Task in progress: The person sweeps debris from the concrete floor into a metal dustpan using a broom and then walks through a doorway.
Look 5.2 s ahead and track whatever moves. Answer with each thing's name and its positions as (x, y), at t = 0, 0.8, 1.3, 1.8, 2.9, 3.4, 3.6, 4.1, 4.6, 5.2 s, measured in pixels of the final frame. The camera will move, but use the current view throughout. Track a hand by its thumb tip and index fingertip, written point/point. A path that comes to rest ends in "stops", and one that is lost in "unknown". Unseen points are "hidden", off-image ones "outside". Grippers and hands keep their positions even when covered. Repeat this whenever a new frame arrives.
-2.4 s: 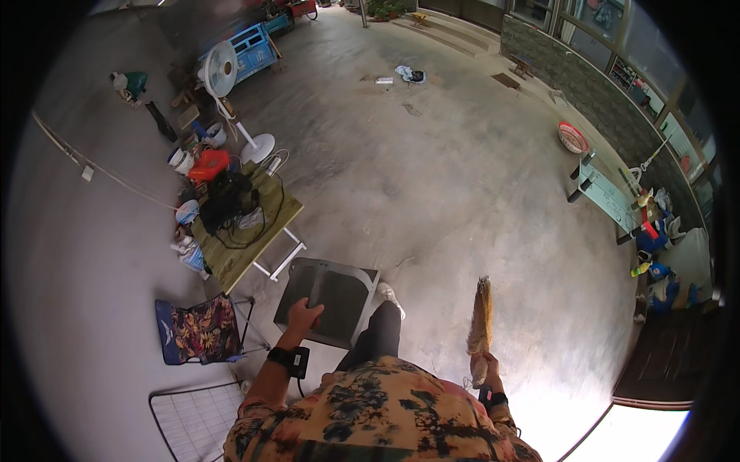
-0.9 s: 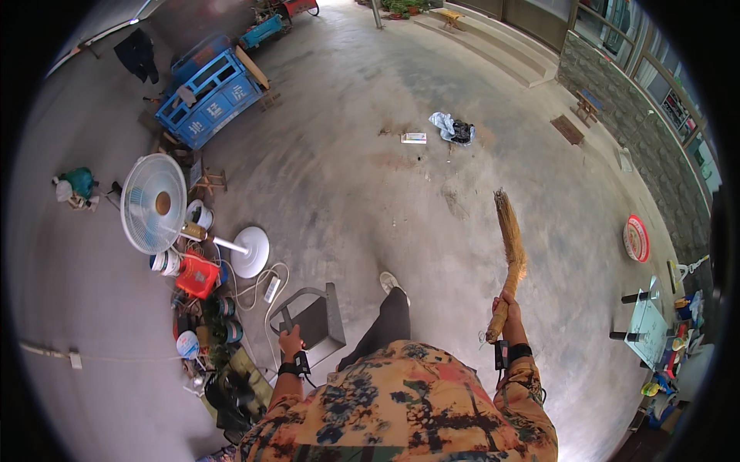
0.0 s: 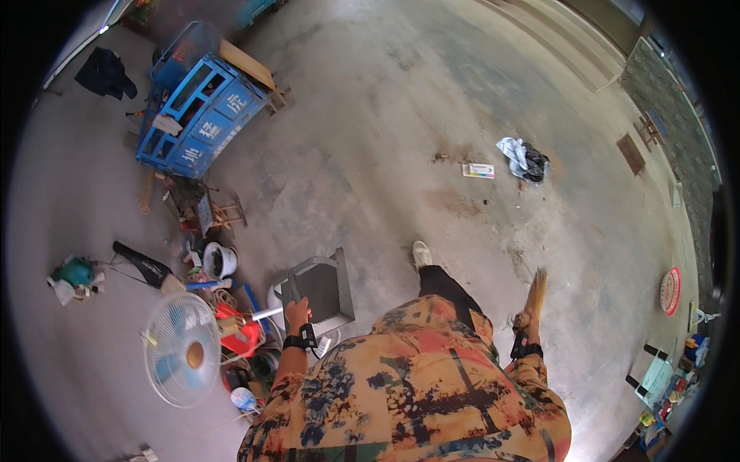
straw broom: (534, 303) (331, 121) (394, 121) (418, 96) (422, 72) (410, 58) (450, 83) (452, 50) (429, 22) (490, 73)
gray metal dustpan: (317, 293) (281, 187) (284, 144) (304, 117) (322, 83) (318, 69) (326, 61) (345, 54) (347, 41) (390, 29)
left hand: (306, 297)/(303, 303) (261, 196)/(257, 201) (269, 151)/(264, 150) (289, 126)/(283, 126) (309, 89)/(303, 89) (306, 76)/(299, 74) (312, 66)/(305, 64) (332, 58)/(325, 57) (332, 43)/(325, 43) (379, 34)/(372, 33)
right hand: (530, 307)/(523, 311) (322, 134)/(322, 137) (413, 138)/(410, 137) (408, 114)/(405, 117) (410, 82)/(405, 82) (424, 73)/(419, 72) (459, 101)/(456, 100) (438, 57)/(434, 58) (428, 26)/(426, 26) (493, 84)/(490, 84)

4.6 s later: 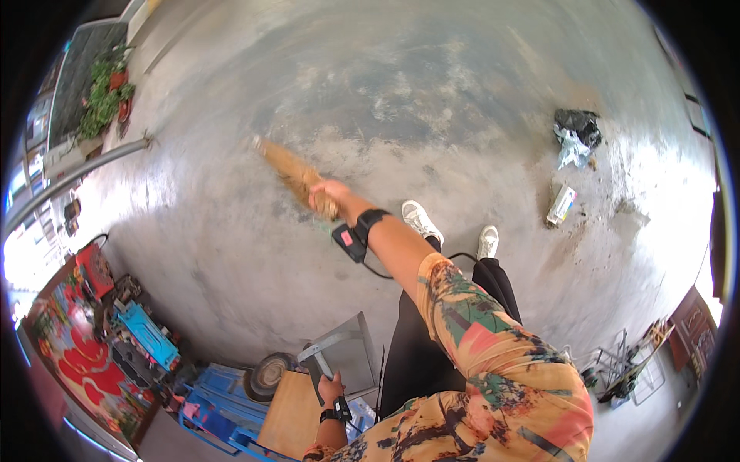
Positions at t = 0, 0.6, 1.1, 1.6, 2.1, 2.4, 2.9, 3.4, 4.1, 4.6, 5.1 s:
straw broom: (298, 177) (508, 138) (596, 189) (648, 209) (617, 211) (588, 221) (573, 221) (587, 247) (564, 297) (552, 303) (542, 323)
gray metal dustpan: (341, 356) (326, 285) (421, 202) (524, 155) (537, 150) (525, 144) (518, 140) (529, 139) (565, 167) stops
crumpled black and pale blue plastic bag: (576, 136) (576, 136) (576, 136) (576, 136) (571, 148) (533, 141) (505, 132) (513, 138) (532, 137) (532, 137) (537, 146)
left hand: (339, 372)/(335, 380) (329, 300)/(318, 307) (410, 230)/(393, 227) (500, 166)/(498, 158) (518, 157)/(514, 149) (507, 153)/(504, 144) (502, 143)/(501, 140) (519, 160)/(510, 155) (559, 167)/(535, 177) (552, 185)/(550, 191) (547, 141)/(543, 136)
right hand: (316, 186)/(314, 189) (564, 185)/(558, 186) (612, 278)/(597, 283) (632, 272)/(627, 266) (596, 277)/(603, 268) (581, 306)/(589, 292) (586, 315)/(591, 296) (583, 334)/(586, 321) (555, 389)/(558, 379) (540, 391)/(546, 380) (523, 370)/(518, 368)

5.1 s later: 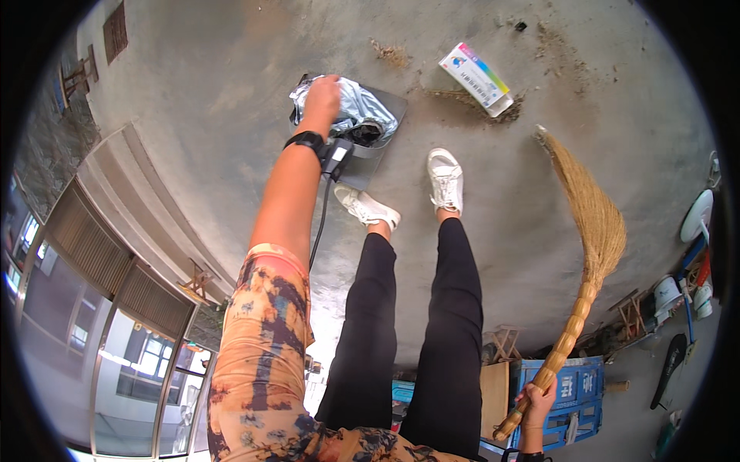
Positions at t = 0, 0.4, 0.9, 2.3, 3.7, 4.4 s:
straw broom: (599, 260) (573, 247) (572, 248) (566, 255) (591, 264) (460, 187)
gray metal dustpan: (356, 133) (356, 133) (356, 133) (356, 133) (356, 133) (336, 157)
crumpled black and pale blue plastic bag: (345, 112) (334, 118) (349, 133) (348, 165) (348, 165) (341, 186)
small white carton with colorful stripe: (476, 80) (476, 80) (476, 80) (476, 80) (476, 80) (346, 151)
left hand: (338, 88)/(336, 84) (367, 143)/(359, 143) (347, 96)/(345, 89) (473, 71)/(493, 56) (338, 145)/(329, 124) (335, 152)/(325, 160)
right hand: (532, 386)/(544, 372) (530, 351)/(529, 341) (538, 334)/(537, 333) (517, 329)/(515, 319) (552, 314)/(553, 310) (393, 259)/(414, 252)

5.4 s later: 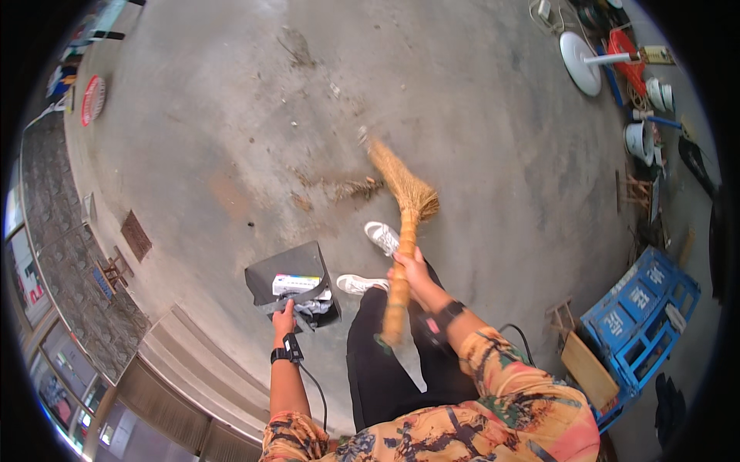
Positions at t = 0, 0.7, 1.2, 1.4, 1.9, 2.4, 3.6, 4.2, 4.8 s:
straw broom: (412, 208) (423, 131) (439, 138) (527, 129) (464, 103) (428, 84) (426, 34) (372, 74) outside
gray metal dustpan: (293, 285) (272, 298) (267, 298) (273, 282) (287, 239) (304, 202) (265, 182) (262, 183) (261, 164)
crumpled black and pale blue plastic bag: (310, 304) (285, 316) (283, 308) (292, 296) (313, 241) (328, 191) (276, 173) (271, 174) (270, 152)
small white carton with colorful stripe: (296, 285) (277, 297) (263, 293) (267, 282) (282, 220) (288, 195) (257, 187) (255, 187) (256, 171)
left hand: (290, 299)/(291, 305) (284, 312)/(289, 317) (270, 305)/(279, 315) (270, 301)/(278, 312) (275, 286)/(285, 300) (287, 257)/(302, 270) (272, 237)/(284, 249) (273, 233)/(285, 246) (274, 222)/(287, 234)
right hand: (399, 254)/(408, 246) (411, 204)/(425, 185) (441, 240)/(443, 238) (504, 185)/(503, 187) (423, 169)/(424, 170) (467, 177)/(471, 177) (457, 121)/(462, 120) (401, 153)/(405, 154) (450, 54)/(451, 54)

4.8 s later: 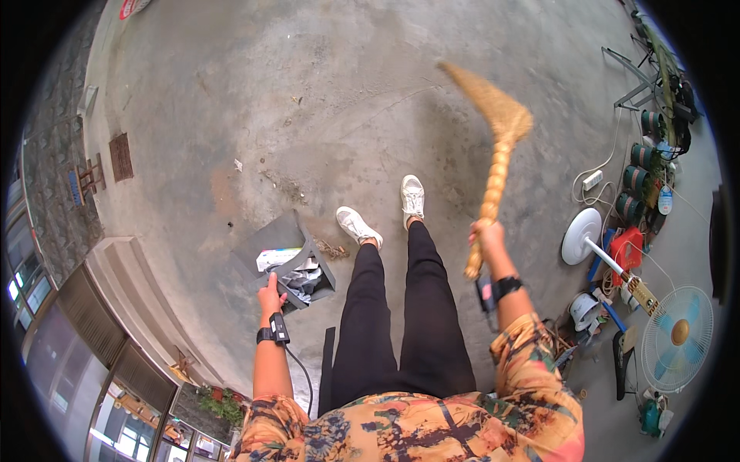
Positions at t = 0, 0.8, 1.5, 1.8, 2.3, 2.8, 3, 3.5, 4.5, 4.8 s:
straw broom: (505, 139) (408, 150) (389, 129) (383, 126) (405, 55) (379, 110) (486, 58) (416, 17) outside (316, 14)
gray metal dustpan: (284, 260) (282, 259) (287, 263) (278, 268) (281, 268) (280, 276) (286, 278) (288, 264) (279, 262) (270, 250)
crumpled black and pale blue plastic bag: (301, 278) (300, 275) (305, 279) (298, 281) (300, 279) (299, 287) (302, 288) (303, 275) (299, 270) (290, 260)
small white carton with colorful stripe: (277, 259) (272, 257) (281, 260) (274, 264) (277, 266) (274, 275) (279, 277) (284, 259) (277, 259) (266, 250)
left hand: (272, 273)/(278, 283) (267, 271)/(274, 284) (273, 276)/(280, 286) (270, 279)/(276, 286) (271, 285)/(279, 292) (272, 288)/(279, 294) (273, 291)/(281, 297) (279, 279)/(286, 284) (269, 288)/(278, 293) (263, 269)/(274, 277)
right hand: (473, 225)/(474, 225) (427, 260)/(433, 252) (403, 223)/(408, 223) (425, 231)/(430, 222) (406, 140)/(407, 143) (430, 219)/(435, 211) (483, 144)/(488, 146) (415, 85)/(418, 87) outside (348, 79)/(351, 79)

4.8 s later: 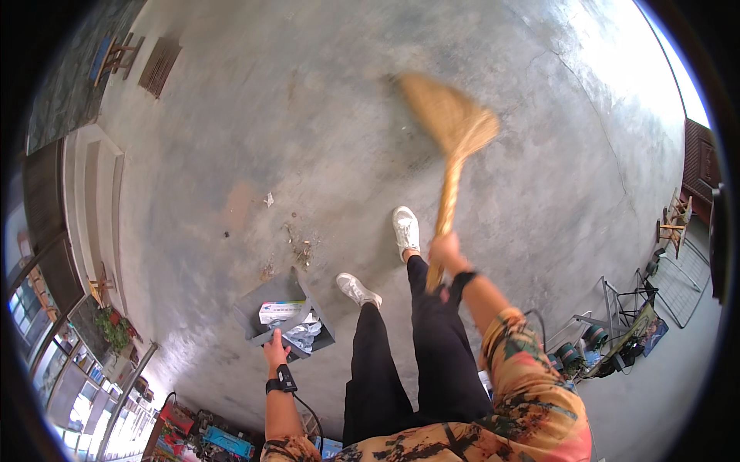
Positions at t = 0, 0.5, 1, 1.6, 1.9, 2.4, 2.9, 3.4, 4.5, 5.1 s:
straw broom: (458, 150) (479, 125) (404, 55) (311, 201) (272, 143) (299, 195) (236, 159) (262, 205) (292, 241) (327, 175)
gray metal dustpan: (284, 313) (294, 280) (279, 296) (292, 314) (310, 316) (327, 321) (328, 316) (330, 323) (328, 319) (309, 319)
crumpled black and pale blue plastic bag: (299, 331) (311, 299) (296, 310) (307, 321) (323, 320) (339, 322) (340, 317) (341, 323) (337, 323) (316, 327)
small white carton with colorful stripe: (281, 311) (292, 275) (282, 290) (293, 310) (310, 312) (327, 317) (327, 313) (329, 317) (327, 313) (310, 314)
left hand: (275, 329)/(277, 333) (284, 298)/(286, 301) (280, 311)/(284, 315) (294, 325)/(303, 331) (314, 326)/(320, 330) (330, 330)/(336, 331) (332, 326)/(336, 327) (334, 329)/(340, 331) (331, 325)/(335, 328) (313, 327)/(312, 330)
right hand: (433, 236)/(434, 238) (490, 253)/(494, 245) (397, 120)/(401, 123) (361, 267)/(366, 260) (322, 185)/(326, 186) (353, 230)/(354, 232) (265, 175)/(269, 169) (310, 221)/(299, 203) (328, 281)/(328, 268) (350, 212)/(355, 210)

